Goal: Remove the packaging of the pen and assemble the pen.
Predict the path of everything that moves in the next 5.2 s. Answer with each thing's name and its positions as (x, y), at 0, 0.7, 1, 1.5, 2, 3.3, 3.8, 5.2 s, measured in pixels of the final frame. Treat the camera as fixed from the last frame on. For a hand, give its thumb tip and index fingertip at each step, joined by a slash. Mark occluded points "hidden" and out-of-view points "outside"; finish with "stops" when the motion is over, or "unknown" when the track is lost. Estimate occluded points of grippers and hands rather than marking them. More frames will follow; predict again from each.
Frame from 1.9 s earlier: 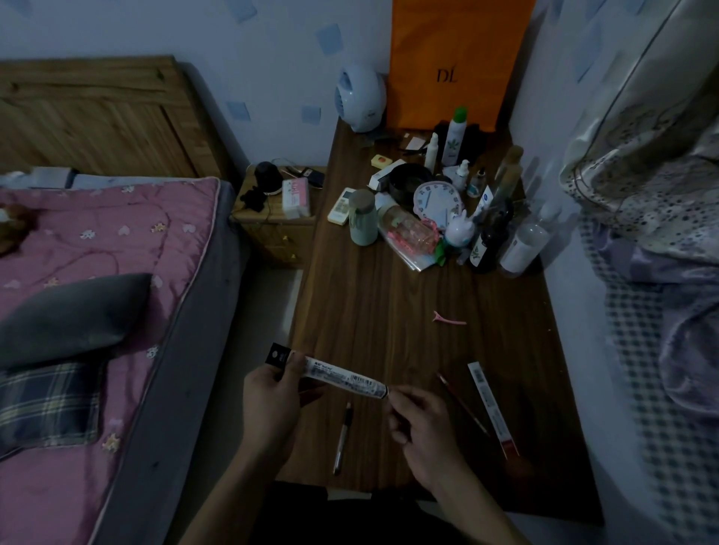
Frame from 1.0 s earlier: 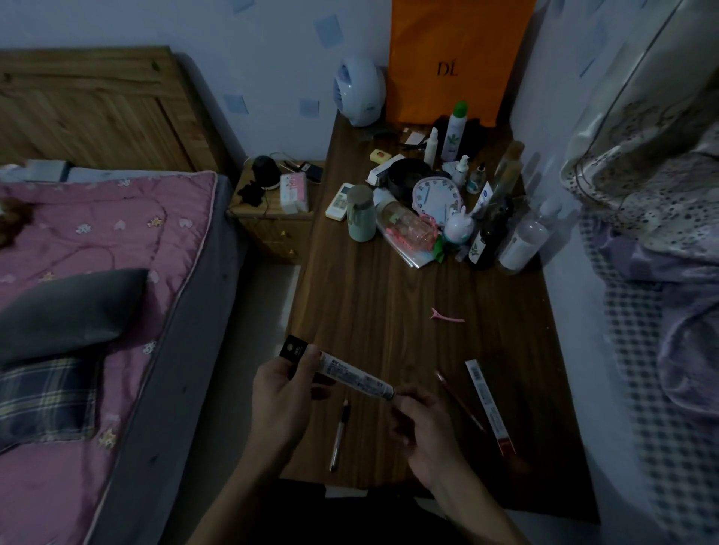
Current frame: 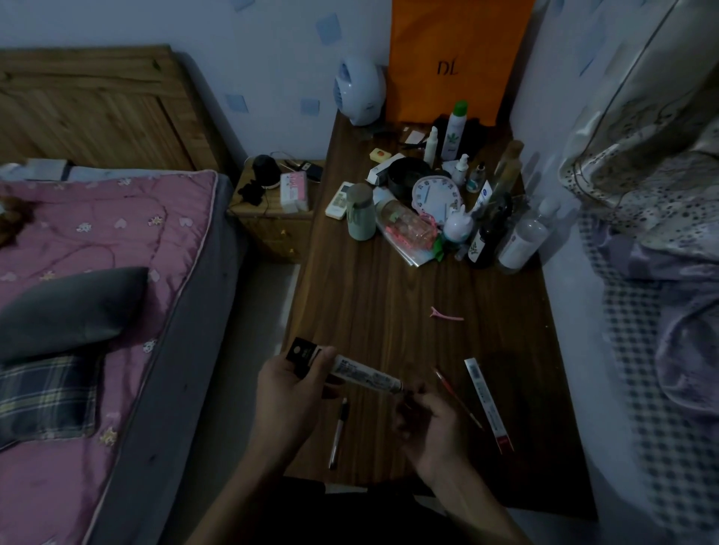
black and white refill sleeve: (347, 367) (324, 365) (290, 361) (316, 369) (314, 394) (306, 421) stops
thin black ink refill: hidden (390, 380) (406, 363) (419, 378) (386, 386) (372, 395) (351, 410) (342, 399)
left hand: (328, 350)/(336, 358) (330, 361)/(339, 361) (292, 352)/(302, 357) (322, 369)/(323, 390) (314, 398)/(307, 401) (358, 406)/(358, 425) (347, 411)/(352, 419) (342, 401)/(348, 416)
right hand: (405, 398)/(394, 391) (389, 383)/(388, 379) (428, 364)/(421, 359) (418, 359)/(404, 361) (382, 365)/(374, 369) (376, 380)/(372, 388) (389, 372)/(382, 371) (400, 392)/(395, 385)

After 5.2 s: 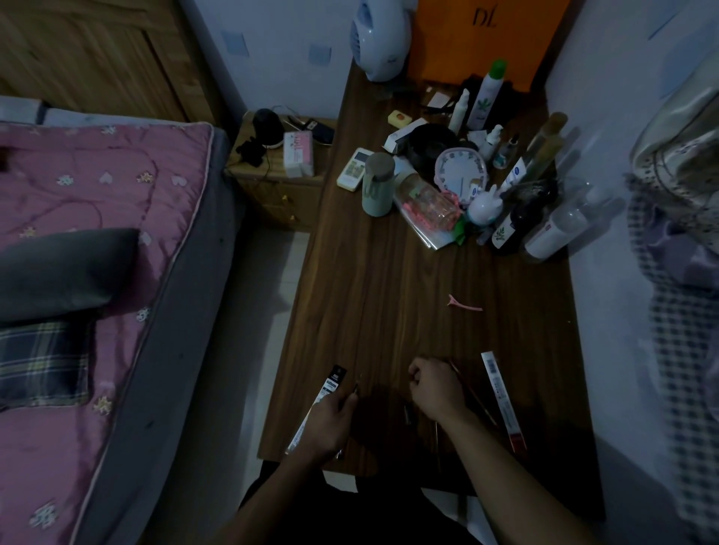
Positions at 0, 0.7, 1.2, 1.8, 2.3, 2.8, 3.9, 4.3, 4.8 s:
pen barrel with black grip: (345, 433) (348, 418) (351, 409) (376, 405) (387, 416) (389, 415) (379, 402) (374, 407) (359, 406)
thin black ink refill: (354, 392) (380, 403) (434, 394) (449, 369) (446, 352) (450, 351) (401, 373) (390, 390) hidden
left hand: (354, 393)/(360, 411) (378, 407)/(380, 420) (354, 415)/(352, 403) (390, 395)/(399, 407) (402, 403)/(401, 431) (406, 403)/(404, 434) (391, 394)/(399, 414) (387, 397)/(392, 424) (370, 403)/(377, 410)
right hand: (412, 383)/(407, 376) (385, 395)/(377, 399) (440, 364)/(428, 359) (464, 329)/(449, 332) (469, 311)/(452, 314) (470, 311)/(455, 312) (402, 362)/(391, 365) (402, 374)/(394, 362) (428, 409)/(425, 401)

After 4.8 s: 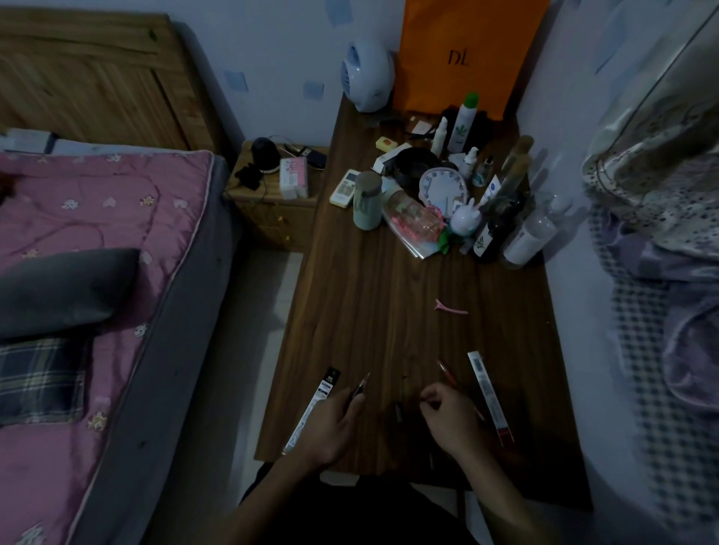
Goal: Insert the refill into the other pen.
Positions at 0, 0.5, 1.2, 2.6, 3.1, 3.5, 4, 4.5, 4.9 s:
pen barrel with black grip: (352, 397) (354, 406) (362, 394) (367, 389) (370, 391) (370, 391) (370, 392) (369, 400) (346, 400)
small pen nose cone: hidden hidden (398, 367) (388, 373) (388, 378) (387, 379) (384, 380) (381, 390) (358, 383)
left hand: (362, 394)/(369, 401) (365, 400)/(368, 410) (372, 389)/(378, 394) (378, 385)/(366, 399) (383, 386)/(372, 397) (383, 388)/(375, 402) (382, 393)/(374, 409) (380, 398)/(376, 405) (356, 395)/(360, 388)
right hand: (418, 404)/(415, 395) (413, 412)/(407, 407) (397, 369)/(394, 363) (391, 375)/(382, 361) (388, 367)/(388, 375) (387, 376)/(384, 373) (387, 375)/(382, 375) (379, 372)/(383, 380) (395, 401)/(399, 399)

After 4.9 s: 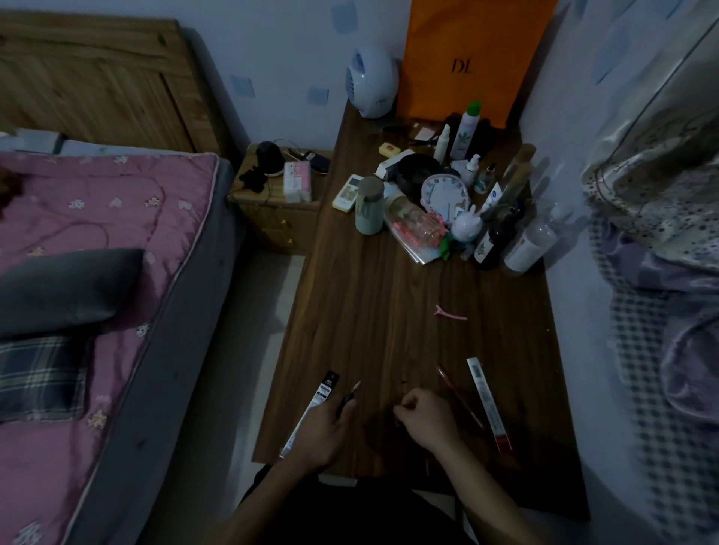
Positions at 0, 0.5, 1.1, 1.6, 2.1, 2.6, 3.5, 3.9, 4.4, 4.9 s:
pen barrel with black grip: (344, 403) (344, 411) (354, 394) (356, 396) (356, 397) (359, 402) (356, 394) (360, 400) (365, 405) hidden
thin black ink refill: (428, 450) (428, 450) (428, 450) (428, 450) (428, 450) (428, 450) (428, 450) (428, 450) (429, 413) (438, 396)
clear and black pen cap: (396, 416) (395, 412) (385, 358) (374, 372) (371, 377) (375, 382) (364, 378) (368, 385) (373, 394) hidden
small pen nose cone: (356, 387) (359, 396) (369, 376) hidden hidden hidden hidden hidden hidden hidden
left hand: (354, 399)/(359, 392) (359, 405)/(345, 434) (371, 386)/(361, 417) (375, 384)/(356, 414) (374, 389)/(353, 417) (377, 399)/(363, 423) (357, 394)/(359, 403) (357, 404)/(353, 412) (359, 415)/(351, 415) (396, 376)/(396, 374)
right hand: (393, 406)/(397, 404) (391, 414)/(395, 409) (384, 361)/(385, 348) (376, 371)/(372, 355) (378, 365)/(369, 359) (381, 371)/(374, 366) (427, 403)/(424, 398) (419, 426)/(428, 436) (419, 424)/(420, 436) (434, 413)/(427, 422)

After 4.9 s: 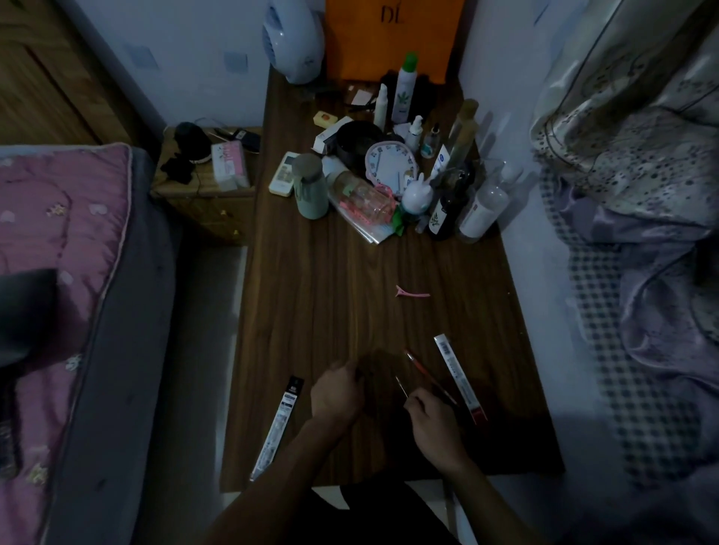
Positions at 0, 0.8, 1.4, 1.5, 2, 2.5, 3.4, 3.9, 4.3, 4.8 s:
thin black ink refill: (407, 396) (414, 391) (403, 405) (398, 417) (387, 436) (386, 442) (378, 430) (383, 418) (379, 418) (374, 417)
left hand: (364, 371)/(363, 367) (376, 365)/(378, 374) (350, 370)/(359, 375) (346, 375)/(355, 380) (337, 382)/(348, 383) (332, 381)/(342, 379) (323, 372)/(341, 374) (333, 371)/(345, 375) (336, 374)/(344, 374) (336, 376)/(342, 378)
right hand: (407, 402)/(402, 414) (412, 397)/(405, 409) (382, 374)/(365, 369) (373, 378)/(352, 374) (367, 387)/(348, 369) (364, 387)/(344, 369) (360, 381)/(343, 362) (361, 374)/(349, 356) (359, 379)/(348, 363) (358, 386)/(347, 377)

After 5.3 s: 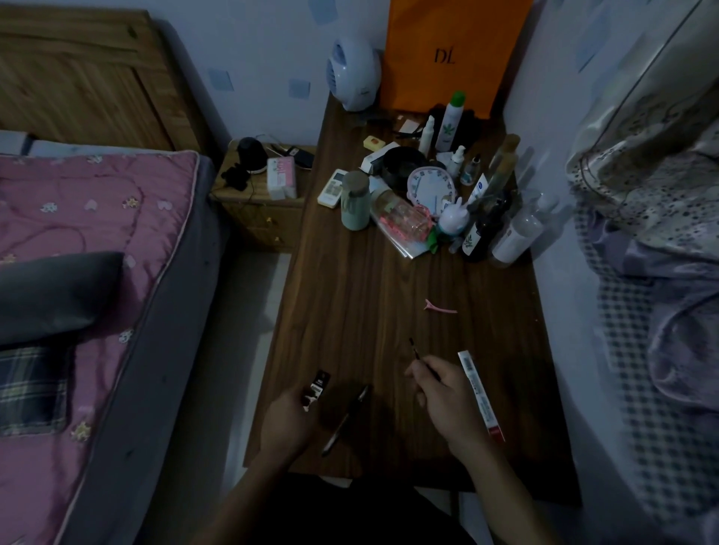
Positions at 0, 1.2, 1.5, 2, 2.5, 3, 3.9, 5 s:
black and white refill sleeve: (312, 393) (321, 401) (341, 363) (347, 369) (401, 381) (375, 383) (387, 375) (382, 377)
thin black ink refill: (424, 363) (418, 365) (414, 365) (431, 359) (437, 358) (430, 356) (468, 347) (462, 341)
left hand: (320, 395)/(317, 399) (318, 395)/(318, 405) (351, 365)/(356, 365) (356, 371)/(358, 368) (354, 382)/(368, 381) (396, 377)/(396, 380) (392, 356)/(388, 372) (406, 381)/(400, 378)
right hand: (413, 362)/(401, 375) (400, 363)/(390, 363) (385, 366)/(388, 359) (396, 375)/(392, 360) (398, 382)/(407, 373) (397, 368)/(399, 368) (474, 313)/(434, 341) (453, 321)/(441, 338)

